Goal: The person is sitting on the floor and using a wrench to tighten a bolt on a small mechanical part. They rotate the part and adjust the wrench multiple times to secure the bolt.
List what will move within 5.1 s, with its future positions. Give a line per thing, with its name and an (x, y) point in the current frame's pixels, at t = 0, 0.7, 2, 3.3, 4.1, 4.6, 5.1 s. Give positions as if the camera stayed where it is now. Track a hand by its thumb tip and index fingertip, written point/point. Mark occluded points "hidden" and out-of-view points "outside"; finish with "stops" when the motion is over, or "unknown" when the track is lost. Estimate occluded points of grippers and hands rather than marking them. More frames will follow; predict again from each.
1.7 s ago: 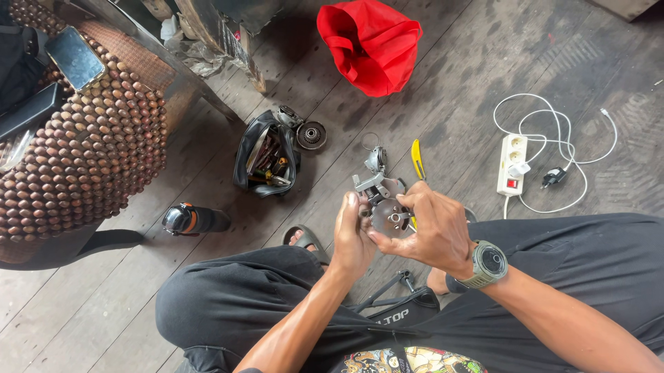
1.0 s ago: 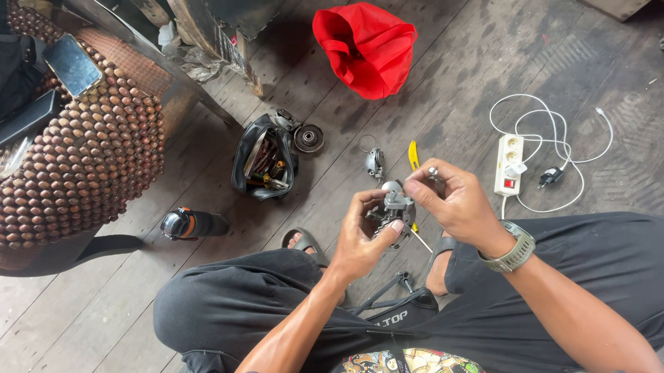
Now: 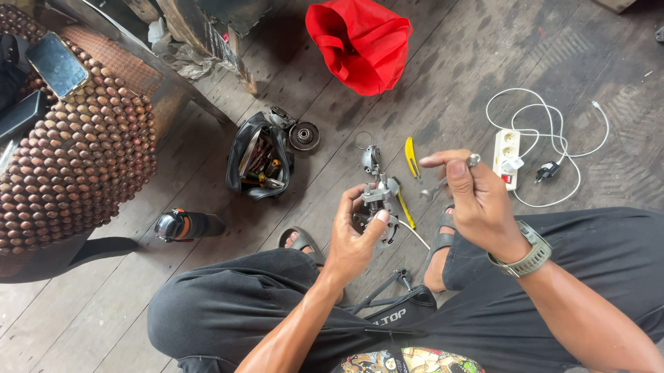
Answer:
small silver wrench: (448, 178) (427, 192) (440, 161) (442, 180) (404, 215) (423, 172) (427, 194)
left hand: (388, 214)/(375, 185) (396, 219)/(377, 188) (396, 228)/(383, 191) (397, 222)/(374, 192) (395, 217)/(364, 191) (397, 228)/(377, 195) (395, 215)/(367, 184)
right hand: (458, 160)/(425, 161) (421, 194)/(419, 185) (444, 154)/(430, 159) (440, 174)/(428, 174) (396, 211)/(390, 204) (426, 168)/(408, 167) (419, 194)/(412, 186)

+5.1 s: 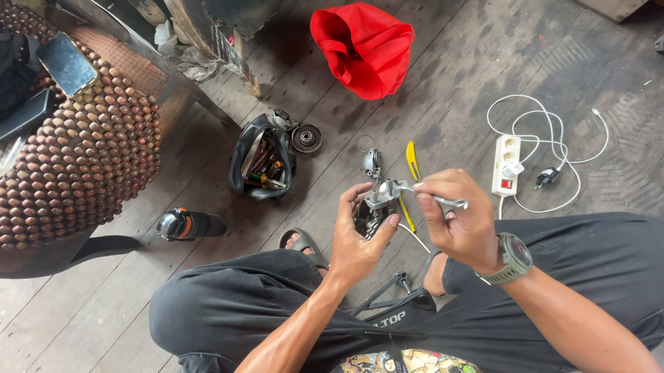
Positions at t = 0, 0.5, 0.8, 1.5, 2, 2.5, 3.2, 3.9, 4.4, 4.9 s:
small metal carburetor body: (375, 209) (380, 217) (386, 219) (384, 214) (385, 214) (379, 213) (374, 212) (365, 210) (355, 215) (357, 217)
small silver wrench: (428, 196) (419, 193) (429, 172) (426, 180) (424, 181) (431, 171) (431, 172) (417, 181) (408, 184) (403, 195)
left hand: (397, 217)/(370, 186) (404, 225)/(387, 194) (408, 233)/(391, 193) (402, 227)/(384, 192) (400, 223)/(387, 189) (397, 220)/(385, 187) (391, 219)/(378, 187) (382, 228)/(368, 189) (369, 228)/(355, 185) (369, 236)/(352, 188)
right hand: (421, 195)/(414, 187) (415, 190)/(405, 187) (434, 166)/(417, 166) (415, 191)/(409, 192) (413, 190)/(401, 182) (409, 186)/(403, 170) (406, 185)/(402, 173) (394, 192)/(391, 196) (391, 200)/(381, 183) (390, 210)/(384, 209)

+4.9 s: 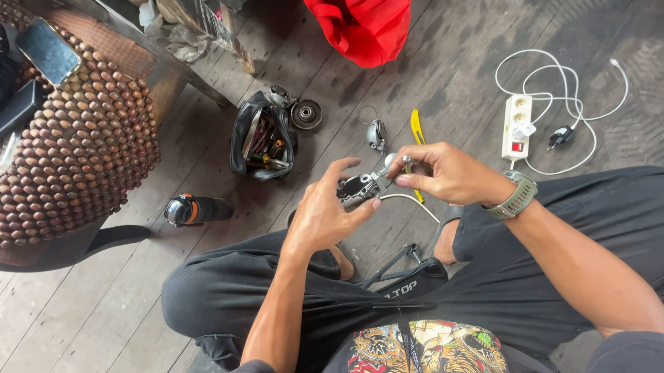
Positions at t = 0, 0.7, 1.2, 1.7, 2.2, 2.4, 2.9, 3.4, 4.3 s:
small metal carburetor body: (361, 190) (355, 189) (340, 174) (330, 171) (331, 170) (338, 172) (350, 174) (352, 171) (361, 176)
small silver wrench: (408, 164) (413, 155) (380, 166) (381, 160) (402, 111) (392, 110) (405, 158) (400, 165) (412, 166)
left hand: (374, 208)/(354, 160) (371, 204)/(350, 157) (357, 183)/(334, 151) (349, 174)/(328, 147) (347, 176)/(330, 145) (349, 179)/(334, 144) (366, 181)/(349, 145) (370, 176)/(348, 139) (383, 185)/(355, 141)
right hand: (395, 180)/(389, 179) (399, 171)/(396, 172) (377, 174)/(379, 172) (381, 163)/(382, 161) (398, 110)/(390, 115) (393, 102)/(380, 103) (416, 162)/(401, 154) (404, 175)/(393, 164) (408, 170)/(388, 149)

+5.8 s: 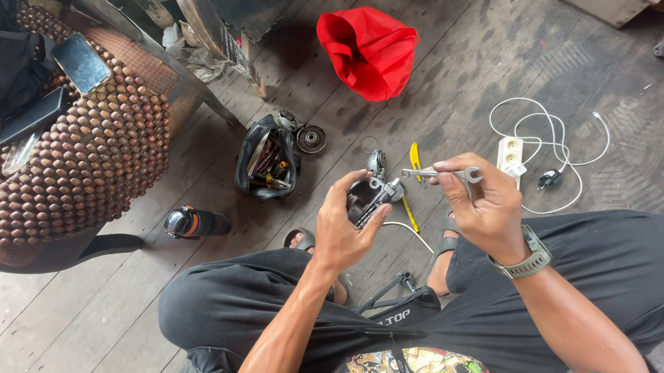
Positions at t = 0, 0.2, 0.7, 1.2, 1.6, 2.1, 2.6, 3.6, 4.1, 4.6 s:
small metal carburetor body: (372, 200) (374, 200) (376, 200) (376, 201) (376, 199) (391, 222) (379, 200) (385, 215) (369, 197) (384, 212)
small silver wrench: (440, 173) (446, 174) (434, 188) (432, 191) (418, 187) (426, 192) (422, 180) (425, 187) (411, 188) (418, 171)
left hand: (390, 206)/(363, 169) (390, 206)/(363, 169) (393, 208)/(366, 171) (391, 208)/(367, 171) (382, 203)/(365, 173) (407, 236)/(399, 193) (390, 203)/(371, 178) (405, 224)/(389, 195) (371, 195)/(366, 178) (402, 218)/(387, 194)
right hand: (442, 174)/(439, 169) (443, 177)/(447, 173) (427, 189)/(435, 189) (425, 190)/(431, 189) (419, 191)/(420, 185) (426, 183)/(416, 161) (424, 186)/(425, 164) (429, 178)/(435, 156) (408, 196)/(399, 179) (421, 179)/(411, 169)

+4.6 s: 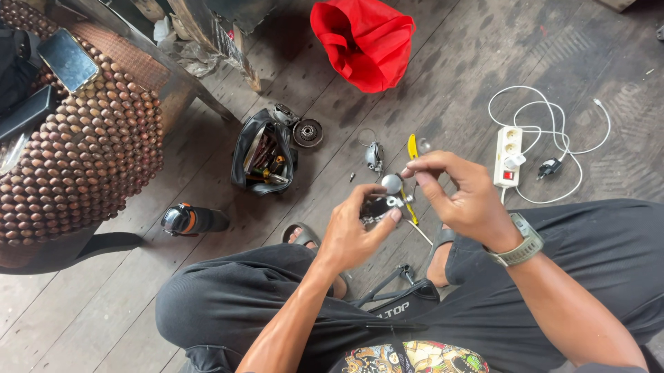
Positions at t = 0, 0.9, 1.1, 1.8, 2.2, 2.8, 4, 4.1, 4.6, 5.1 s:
small metal carburetor body: (382, 208) (371, 199) (380, 213) (368, 196) (364, 193) (379, 211) (362, 195) (372, 200) (379, 207) (357, 194)
small silver wrench: (416, 166) (410, 182) (408, 179) (412, 185) (412, 189) (408, 180) (407, 179) (410, 177) (423, 173) (397, 178)
left hand: (400, 214)/(385, 189) (369, 194)/(372, 177) (392, 218)/(390, 196) (371, 191)/(364, 175) (368, 190)/(358, 173) (389, 213)/(389, 192) (359, 189)/(362, 174) (377, 200)/(380, 182) (392, 206)/(384, 188) (356, 190)/(354, 174)
right hand: (418, 174)/(408, 164) (406, 184)/(396, 178) (413, 178)/(402, 168) (410, 189)/(429, 184) (412, 194)/(429, 196) (415, 175)/(403, 170) (409, 182)/(406, 176) (406, 178)/(399, 172) (416, 185)/(426, 182) (405, 184)/(415, 185)

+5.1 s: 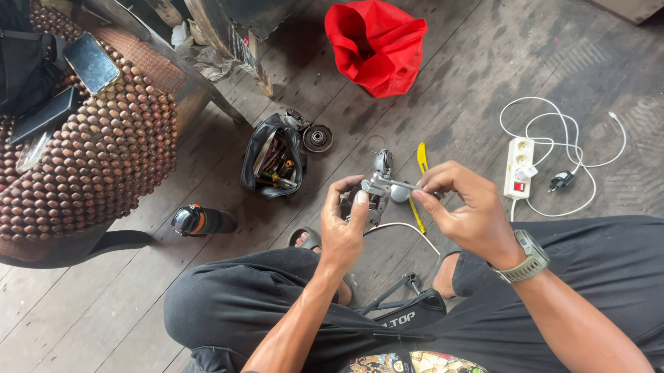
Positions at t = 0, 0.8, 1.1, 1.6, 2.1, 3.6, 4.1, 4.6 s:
small metal carburetor body: (366, 200) (391, 217) (374, 202) (389, 217) (386, 210) (372, 204) (380, 215) (374, 207)
small silver wrench: (407, 185) (429, 181) (425, 190) (416, 187) (427, 189) (423, 192) (414, 192) (447, 187)
left hand: (365, 196)/(363, 180) (406, 220)/(396, 199) (382, 199)/(376, 183) (398, 220)/(396, 198) (401, 211)/(390, 196) (379, 200)/(373, 188) (386, 212)/(384, 194) (386, 207)/(375, 186)
right hand: (415, 192)/(426, 193) (424, 185)/(432, 173) (420, 194)/(433, 190) (419, 189)/(412, 180) (422, 195)/(445, 185) (422, 197)/(429, 191) (416, 188)/(412, 187) (433, 189)/(434, 182)

